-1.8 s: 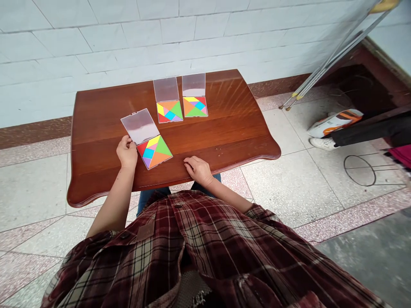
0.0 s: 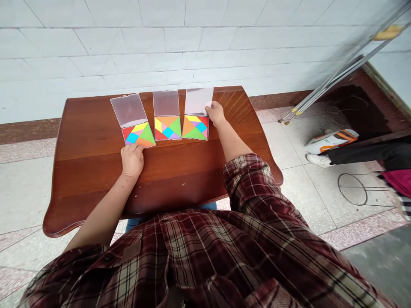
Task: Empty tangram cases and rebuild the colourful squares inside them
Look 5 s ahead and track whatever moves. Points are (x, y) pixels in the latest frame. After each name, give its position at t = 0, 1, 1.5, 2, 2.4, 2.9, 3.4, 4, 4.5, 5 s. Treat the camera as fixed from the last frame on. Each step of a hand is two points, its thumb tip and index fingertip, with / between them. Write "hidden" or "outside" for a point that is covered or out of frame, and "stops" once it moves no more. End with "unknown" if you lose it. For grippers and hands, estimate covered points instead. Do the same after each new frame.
clear hinged tangram case: hidden (190, 154) (188, 151) (169, 161) (168, 163) (169, 163) stops
blue square tangram piece: hidden (196, 168) (194, 165) (179, 173) (177, 174) (178, 173) (197, 165) stops
yellow parallelogram tangram piece: hidden (186, 158) (183, 154) (166, 166) stops
small purple triangle piece: hidden (189, 164) (187, 160) (171, 171) (171, 172) (171, 170) (171, 170) hidden hidden hidden
red triangle piece: hidden (198, 162) (196, 159) (180, 170) (177, 177) (177, 182) stops
large green triangle piece: hidden (188, 179) (187, 176) (175, 189) (172, 193) stops
small pink triangle piece: hidden (201, 177) (199, 173) (186, 180) (186, 181) (185, 183) stops
large orange triangle piece: hidden (179, 171) (177, 168) (163, 183) (164, 189) (159, 186) stops
left hand: (138, 151)/(144, 151) (134, 145)/(139, 146) (140, 146)/(145, 142) (153, 164)/(153, 153) (173, 191)/(167, 174) (173, 190)/(164, 170) (171, 188)/(164, 170) (170, 189)/(165, 175) (169, 193)/(166, 179) (169, 192)/(166, 179)

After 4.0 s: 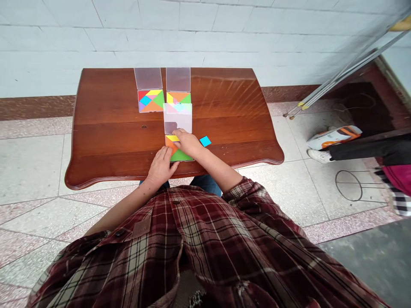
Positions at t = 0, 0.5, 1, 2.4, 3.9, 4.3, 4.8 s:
yellow parallelogram tangram piece: (172, 138) (172, 140) (174, 140) (185, 135) (208, 138) stops
right hand: (176, 143)/(172, 136) (177, 147)/(173, 140) (179, 146)/(174, 138) (188, 141)/(188, 141) (206, 139)/(206, 131) (188, 142)/(191, 137) (195, 140)/(193, 130)

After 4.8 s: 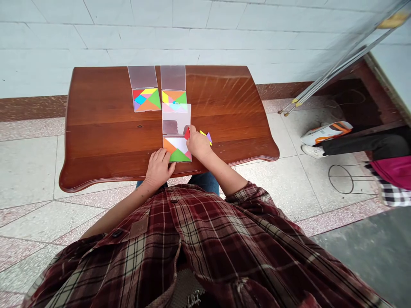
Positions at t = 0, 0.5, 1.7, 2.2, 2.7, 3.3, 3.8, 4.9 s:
red triangle piece: (187, 133) (211, 128) (210, 132) stops
large green triangle piece: (179, 157) (179, 157) (179, 157) (179, 157) (179, 157) (179, 157) (173, 160) (218, 132)
left hand: (173, 162)/(172, 156) (167, 167)/(169, 165) (161, 168)/(161, 170) (162, 166)/(163, 168) stops
right hand: (192, 139)/(190, 129) (211, 134)/(214, 124) (210, 136)/(210, 133) (210, 137)/(210, 135) (186, 145)/(181, 144) (179, 150)/(175, 145) (177, 155)/(175, 150) (223, 129)/(221, 131)

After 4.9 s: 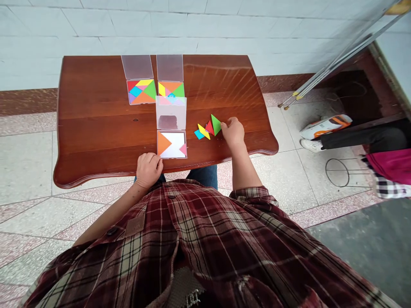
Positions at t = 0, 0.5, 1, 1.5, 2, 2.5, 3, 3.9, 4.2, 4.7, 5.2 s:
small pink triangle piece: (184, 150) (183, 150) (198, 123) stops
large orange triangle piece: (162, 144) (162, 144) (162, 144) (162, 144) (159, 143) (169, 131) (172, 137) (164, 137) (165, 136) (164, 134) (163, 147)
left hand: (160, 159)/(160, 162) (160, 159)/(161, 162) (160, 159)/(160, 161) (161, 160)/(161, 162) (161, 160)/(162, 162) (160, 159)/(161, 162) (161, 159)/(161, 163) (161, 160)/(161, 162) (161, 160)/(161, 162) (161, 160)/(161, 162) (155, 152)/(154, 149)
right hand: (221, 123)/(219, 124) (182, 151)/(183, 145) (199, 123)/(197, 124) (174, 139)/(172, 135) (164, 144)/(166, 145) (175, 130)/(178, 132) (176, 135)/(173, 131) (172, 138)/(170, 140) (172, 137)/(169, 140) (174, 135)/(172, 138) (166, 143)/(171, 140)

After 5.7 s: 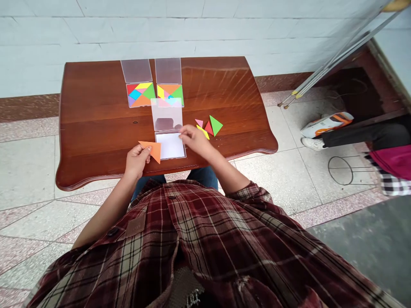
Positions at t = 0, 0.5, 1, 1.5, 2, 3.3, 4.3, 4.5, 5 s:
large green triangle piece: (215, 126) (215, 125) (217, 111) (170, 138) (169, 138) (168, 138) (169, 134) stops
large orange triangle piece: (153, 150) (154, 151) (152, 152) (152, 153) (152, 153) (153, 154) (157, 152) (160, 154) (165, 147)
right hand: (181, 136)/(181, 134) (214, 130)/(218, 122) (214, 115)/(220, 118) (174, 141)/(174, 138) (173, 146)/(169, 146) (173, 145)/(170, 134) (165, 150)/(162, 148) (163, 150)/(165, 151) (169, 144)/(171, 142)

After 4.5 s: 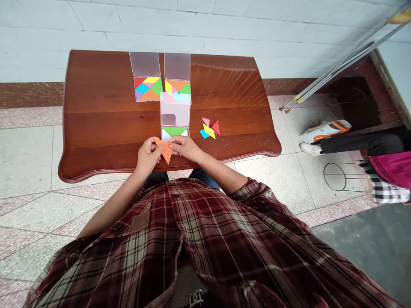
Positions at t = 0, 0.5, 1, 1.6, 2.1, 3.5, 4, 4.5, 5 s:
red triangle piece: (216, 127) (216, 127) (216, 127) (216, 127) (215, 125) (228, 123) (187, 141) (183, 147) (184, 151)
large orange triangle piece: (166, 150) (171, 143) (167, 141) stops
left hand: (165, 147)/(159, 142) (163, 149)/(160, 144) (162, 153)/(161, 148) (163, 152)/(162, 145) (160, 149)/(160, 147) (159, 151)/(162, 151) stops
right hand: (168, 146)/(170, 147) (174, 141)/(176, 139) (173, 141)/(172, 139) (192, 135)/(189, 133) (214, 134)/(213, 130) (223, 125)/(222, 120) (188, 146)/(183, 139) (190, 149)/(185, 149) (185, 146)/(181, 152)

